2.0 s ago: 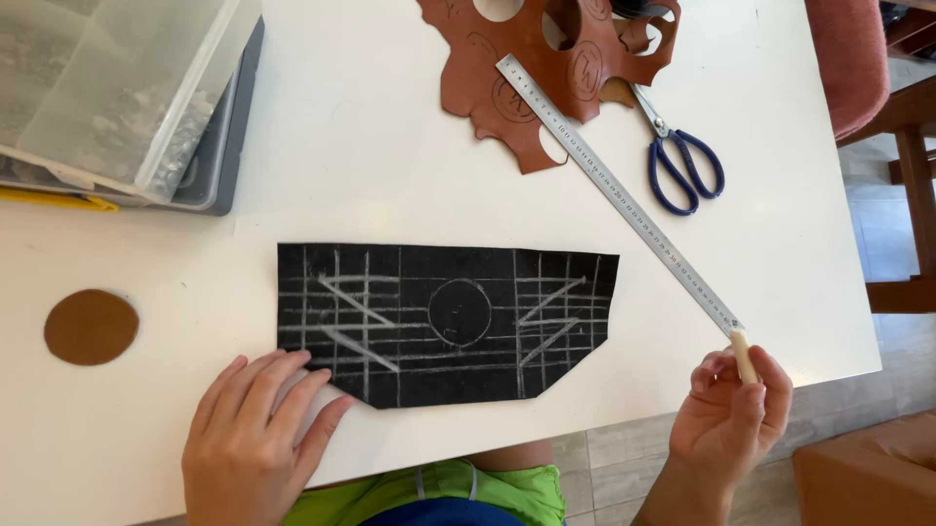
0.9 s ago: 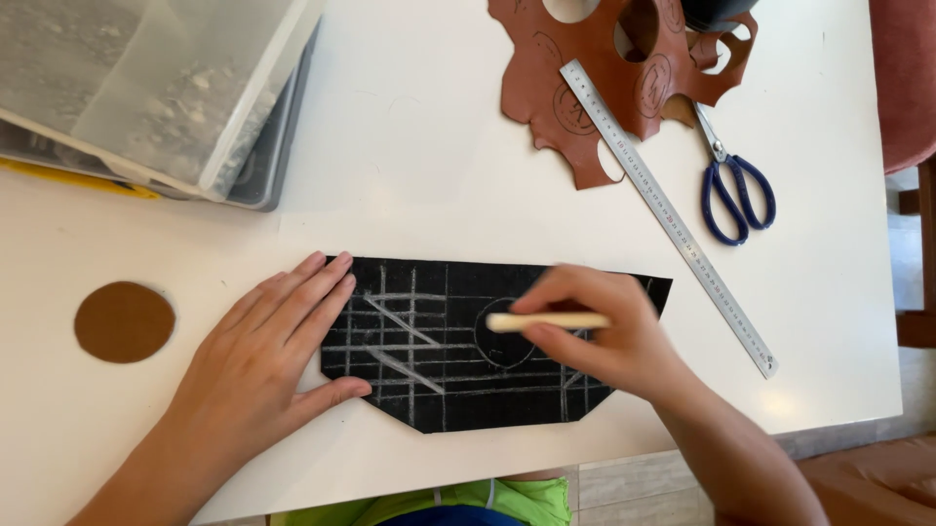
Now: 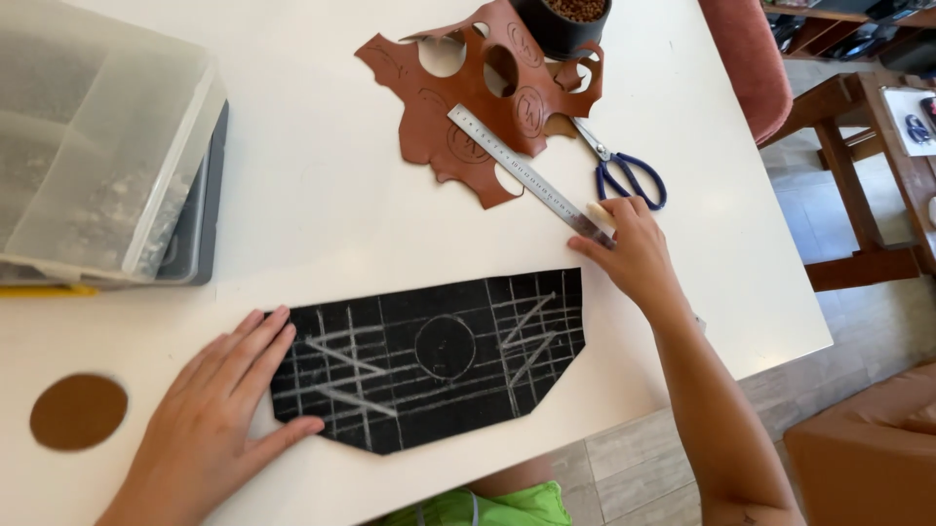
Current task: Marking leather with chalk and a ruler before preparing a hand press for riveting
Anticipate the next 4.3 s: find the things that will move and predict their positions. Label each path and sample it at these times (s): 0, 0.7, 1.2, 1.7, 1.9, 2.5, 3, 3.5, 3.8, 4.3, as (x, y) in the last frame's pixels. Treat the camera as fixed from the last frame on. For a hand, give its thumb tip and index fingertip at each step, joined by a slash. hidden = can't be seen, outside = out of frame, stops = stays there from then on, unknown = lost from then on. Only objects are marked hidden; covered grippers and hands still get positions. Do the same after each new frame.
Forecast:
cream chalk pen: (601, 218) (668, 267) (631, 289) (615, 290) stops
steel ruler: (570, 215) (621, 257) (609, 302) (597, 297) (592, 291) stops
black leather piece with chalk lines: (436, 357) (389, 380) (385, 369) stops
left hand: (318, 425)/(292, 325) (303, 460)/(274, 354) (485, 414)/(475, 363) (489, 404)/(475, 362) (491, 407)/(478, 355) stops
right hand: (570, 241)/(599, 215) (656, 256)/(648, 267) (605, 290)/(625, 292) (594, 323)/(599, 285) (586, 309)/(590, 289) (583, 306)/(588, 284) stops

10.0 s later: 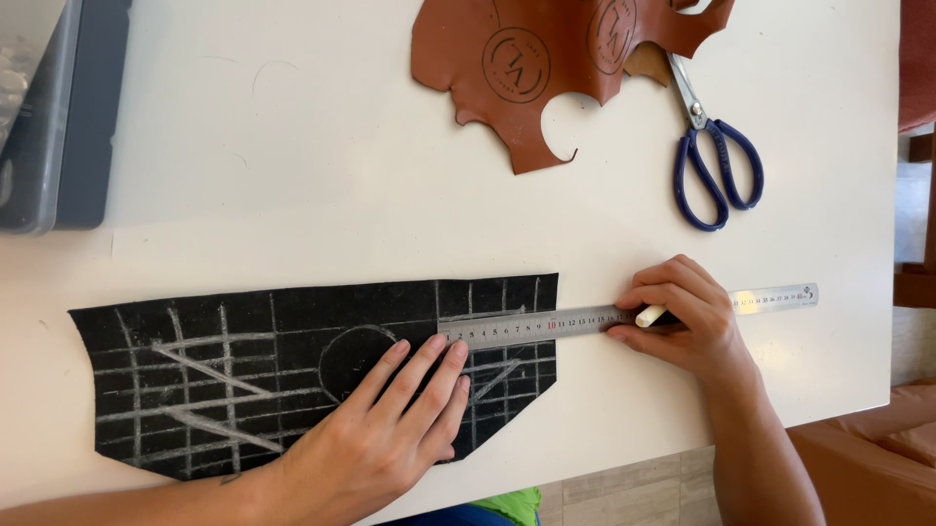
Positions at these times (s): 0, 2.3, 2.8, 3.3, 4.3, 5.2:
cream chalk pen: (651, 314) (625, 398) (480, 301) (496, 307) (486, 320) (482, 319)
steel ruler: (629, 316) (628, 325) (620, 322) (620, 324) (612, 328) (611, 328)
right hand: (605, 320)/(625, 304) (628, 468)/(613, 405) (478, 307)/(451, 276) (476, 313)/(471, 297) (466, 325)/(471, 311) (461, 323)/(461, 313)

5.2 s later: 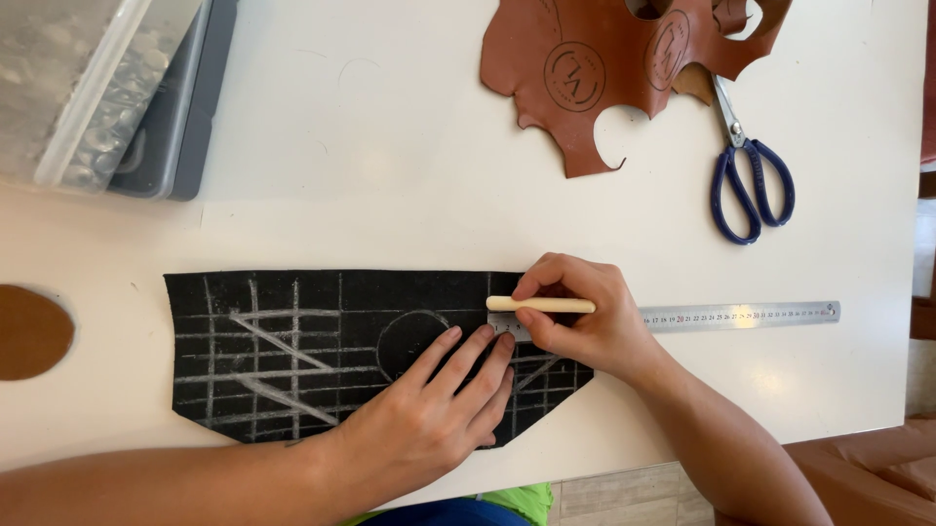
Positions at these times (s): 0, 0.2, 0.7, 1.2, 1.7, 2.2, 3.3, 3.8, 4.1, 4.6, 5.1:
cream chalk pen: (541, 304) (537, 309) (539, 307) (536, 309) (557, 297) (563, 304) (559, 305) stops
left hand: (501, 429)/(508, 368) (501, 430)/(508, 370) (502, 431)/(508, 369) (504, 431)/(508, 369) (506, 427)/(510, 370) (509, 416)/(511, 367) stops
right hand: (520, 308)/(522, 298) (519, 311)/(521, 303) (520, 309)/(523, 302) (518, 309)/(521, 305) (536, 301)/(536, 293) (542, 309)/(546, 301) (538, 311)/(543, 303) (540, 312)/(542, 306) (536, 311)/(543, 305) stops

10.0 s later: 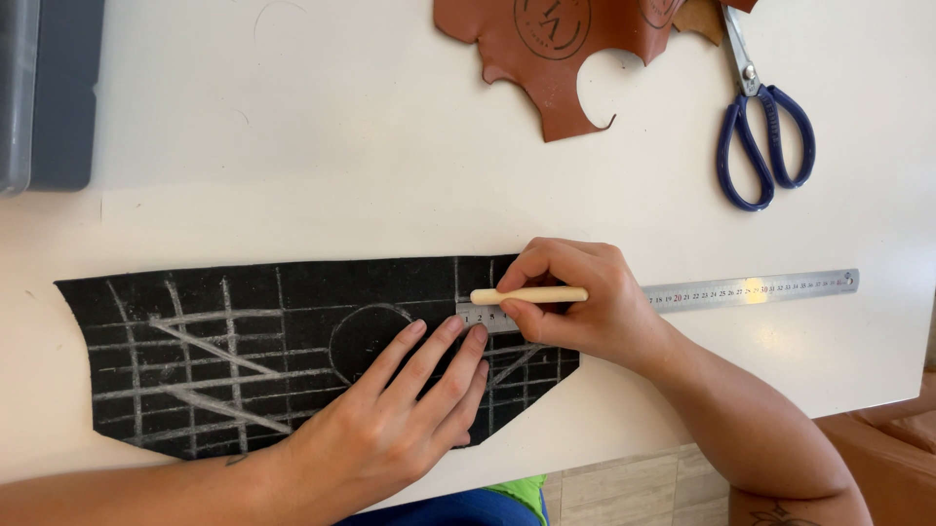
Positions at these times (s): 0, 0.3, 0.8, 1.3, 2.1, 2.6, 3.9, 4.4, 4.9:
cream chalk pen: (529, 294) (528, 294) (532, 289) (553, 276) (562, 284) (550, 289) (568, 284) stops
right hand: (503, 302)/(509, 291) (504, 301)/(510, 290) (509, 295)/(512, 285) (529, 281)/(528, 273) (534, 284)/(540, 278) (521, 285)/(532, 286) (540, 291)/(542, 284) stops

